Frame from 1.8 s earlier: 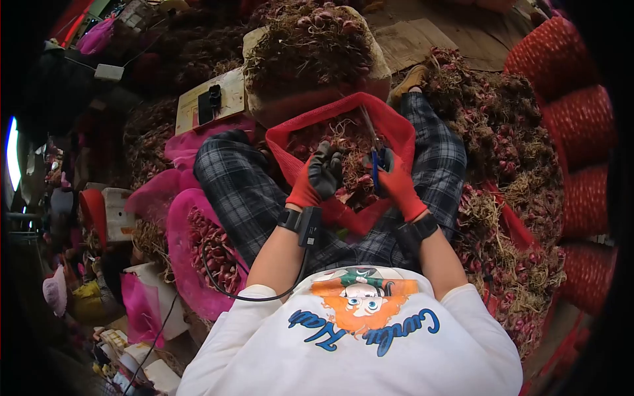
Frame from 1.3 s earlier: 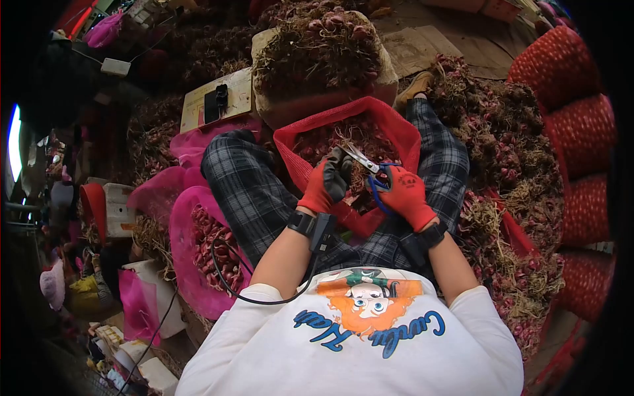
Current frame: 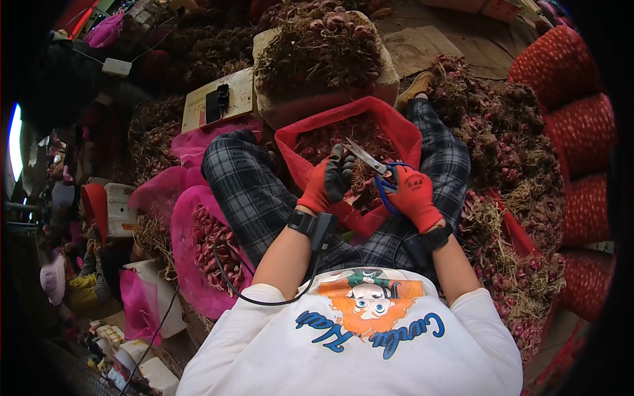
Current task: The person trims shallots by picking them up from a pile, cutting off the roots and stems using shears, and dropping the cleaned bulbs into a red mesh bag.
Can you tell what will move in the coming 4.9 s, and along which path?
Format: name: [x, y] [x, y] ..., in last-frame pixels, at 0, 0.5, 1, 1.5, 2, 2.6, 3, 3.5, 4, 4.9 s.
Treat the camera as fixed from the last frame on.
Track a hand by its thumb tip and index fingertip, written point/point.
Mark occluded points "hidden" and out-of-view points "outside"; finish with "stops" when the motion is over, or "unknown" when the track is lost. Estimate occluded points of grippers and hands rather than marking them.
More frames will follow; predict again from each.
blue-handled shears: [381, 169] [383, 171] [383, 172] [382, 176] [385, 174] [392, 168] [378, 143] [382, 151] [419, 136] [412, 142]
small shallot with dry roots: [345, 149] [344, 145] [346, 143] [348, 143] [346, 145] [345, 148] [354, 160] [361, 165] [196, 174] hidden
left hand: [336, 148]/[344, 153] [334, 146]/[342, 149] [342, 149]/[343, 143] [341, 155]/[345, 142] [338, 150]/[342, 144] [341, 154]/[344, 142] [349, 167]/[353, 155] [365, 172]/[370, 157] [198, 179]/[203, 166] [367, 168]/[362, 154]
right hand: [379, 185]/[394, 171] [380, 188]/[393, 175] [382, 189]/[391, 181] [381, 193]/[388, 187] [383, 190]/[394, 180] [388, 179]/[391, 178] [369, 167]/[367, 160] [376, 163]/[373, 156] [408, 143]/[395, 147] [401, 150]/[402, 144]

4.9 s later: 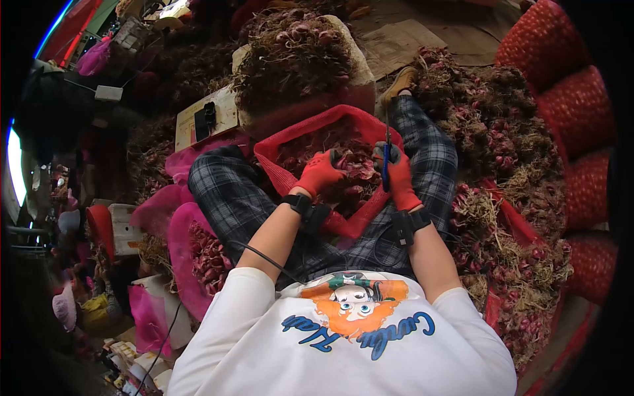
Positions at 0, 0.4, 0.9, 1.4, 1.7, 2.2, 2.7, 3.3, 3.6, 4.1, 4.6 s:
blue-handled shears: [387, 142] [339, 144] [357, 147] [364, 145] [364, 147] [363, 146] [371, 143] [373, 145] [353, 145] [352, 144] [361, 141]
shallot cluster with dry stems: [347, 164] [323, 161] [335, 166] [335, 163] [302, 152] [328, 156] [343, 162] [297, 154] [307, 155] [325, 167] [329, 162]
left hand: [345, 173]/[340, 159] [324, 177]/[322, 155] [334, 174]/[338, 163] [335, 169]/[338, 165] [309, 156]/[313, 151] [321, 159]/[333, 147] [337, 172]/[337, 161] [285, 150]/[291, 150] [293, 150]/[299, 152] [327, 175]/[319, 159] [316, 153]/[332, 155]
right hand: [376, 152]/[377, 145] [338, 170]/[336, 152] [349, 166]/[348, 157] [347, 168]/[348, 159] [349, 174]/[344, 167] [349, 168]/[349, 155] [355, 160]/[351, 157] [360, 159]/[361, 154] [346, 161]/[349, 153] [343, 159]/[336, 158] [353, 155]/[348, 155]

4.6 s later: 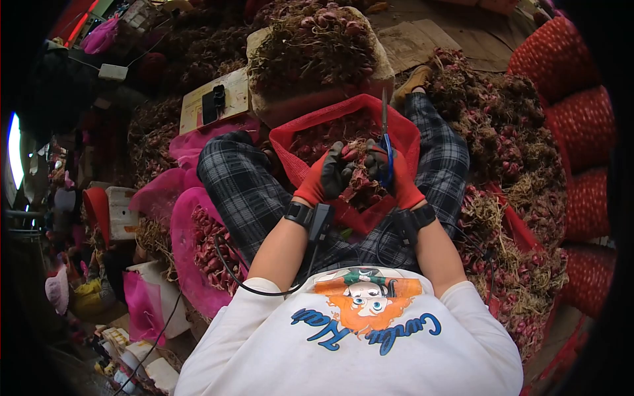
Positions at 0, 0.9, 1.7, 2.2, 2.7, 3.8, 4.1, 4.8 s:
blue-handled shears: [384, 135] [362, 148] [356, 147] [361, 145] [369, 147] [404, 133] [379, 142] [379, 138]
shallot cluster with dry stems: [351, 153] [355, 160] [353, 173] [356, 154] [354, 157] hidden hidden hidden
left hand: [338, 143]/[353, 147] [355, 171]/[359, 160] [361, 178]/[366, 170] [353, 161]/[358, 156] [362, 170]/[362, 160] [321, 135]/[309, 123] [357, 169]/[355, 165] [350, 163]/[352, 150]
right hand: [376, 148]/[370, 148] [355, 170]/[357, 153] [356, 166]/[363, 150] [354, 161]/[364, 150] [357, 159]/[358, 152] [394, 153]/[386, 145] [365, 163]/[366, 152] [369, 159]/[365, 154]

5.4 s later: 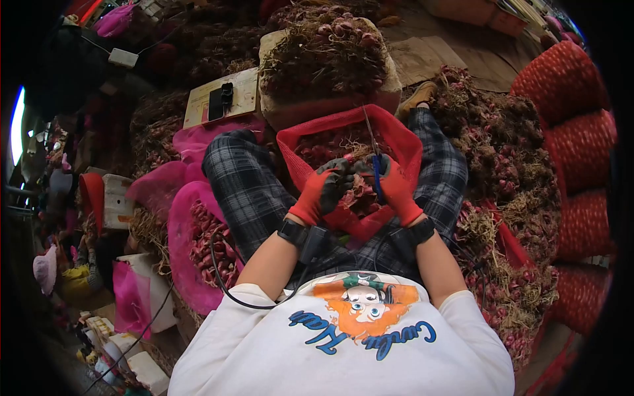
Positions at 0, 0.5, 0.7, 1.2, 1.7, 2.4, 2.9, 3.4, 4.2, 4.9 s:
blue-handled shears: [376, 150] [390, 146] [376, 174] [370, 169] [380, 178] [382, 179] [391, 154] [411, 146] [383, 141] [398, 146]
shallot with tangled roots: [350, 159] [341, 146] [331, 139] [342, 147] [347, 150] [346, 154] hidden hidden hidden hidden
shallot cluster with dry stems: hidden hidden hidden hidden hidden hidden hidden [382, 176] [360, 163] [365, 158]
left hand: [345, 172]/[351, 162] [334, 152]/[342, 150] [321, 144]/[330, 141] [336, 153]/[341, 153] [340, 163]/[346, 150] [340, 164]/[344, 149] [180, 238]/[176, 233] [378, 183]/[379, 167] [357, 174]/[358, 159] [356, 165]/[360, 150]
right hand: [365, 171]/[368, 161] [378, 165]/[377, 159] [373, 192]/[384, 174] [363, 181]/[376, 173] [377, 193]/[376, 189] [382, 190]/[393, 187] [390, 170]/[393, 163] [404, 163]/[403, 160] [373, 160]/[369, 153] [377, 162]/[378, 153]

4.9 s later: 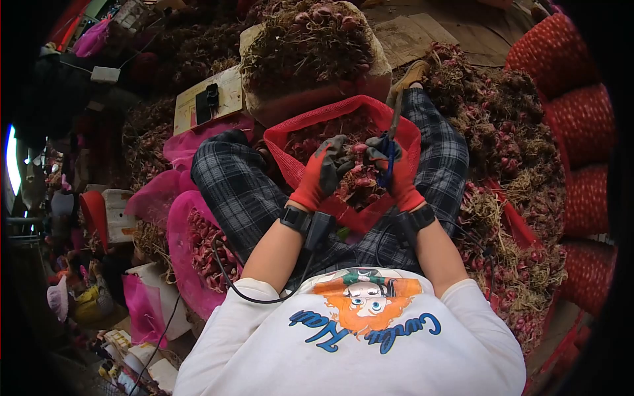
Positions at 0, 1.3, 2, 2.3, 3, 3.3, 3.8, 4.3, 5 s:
blue-handled shears: [391, 134] [380, 135] [375, 157] [368, 161] [369, 165] [368, 160] [366, 164] [373, 157] [378, 141]
shallot cluster with dry stems: [357, 150] [359, 158] [324, 129] [334, 137] [337, 145] [332, 135] [333, 135] [339, 135] [359, 157]
left hand: [348, 159]/[350, 142] [360, 165]/[362, 155] [316, 133]/[321, 128] [324, 140]/[330, 135] [328, 148]/[332, 143] [325, 138]/[324, 130] [331, 147]/[327, 130] [332, 142]/[339, 137] [354, 161]/[355, 159]
right hand: [370, 153]/[370, 143] [368, 159]/[368, 147] [369, 170]/[381, 161] [363, 176]/[373, 166] [365, 179]/[379, 173] [365, 175]/[376, 172] [368, 178]/[377, 172] [367, 171]/[369, 164] [367, 162]/[370, 150]

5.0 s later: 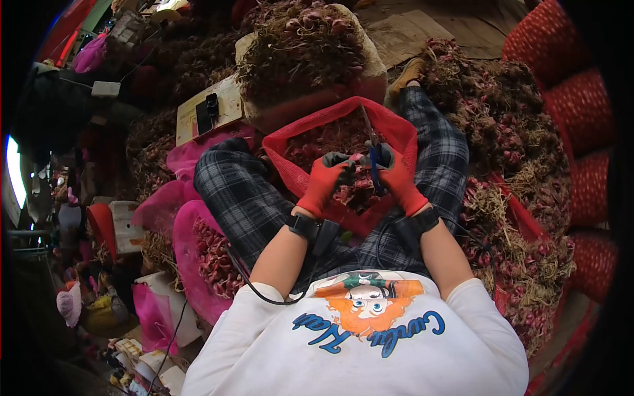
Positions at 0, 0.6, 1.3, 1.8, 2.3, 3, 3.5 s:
blue-handled shears: [373, 143] [381, 145] [370, 161] [373, 143] [386, 140] [390, 138] [375, 150]
shallot cluster with dry stems: [356, 159] [361, 160] [330, 140] [351, 158] [359, 158] [358, 156] [345, 145]
left hand: [351, 163]/[353, 162] [357, 171]/[359, 161] [328, 145]/[322, 136] [352, 164]/[351, 152] [359, 171]/[361, 154] [346, 153]/[357, 157] [333, 142]/[347, 144]
right hand: [364, 164]/[366, 152] [369, 162]/[372, 154] [369, 176]/[384, 168] [366, 163]/[369, 153] [375, 160]/[376, 154] [377, 157]/[373, 149] [370, 166]/[375, 159]

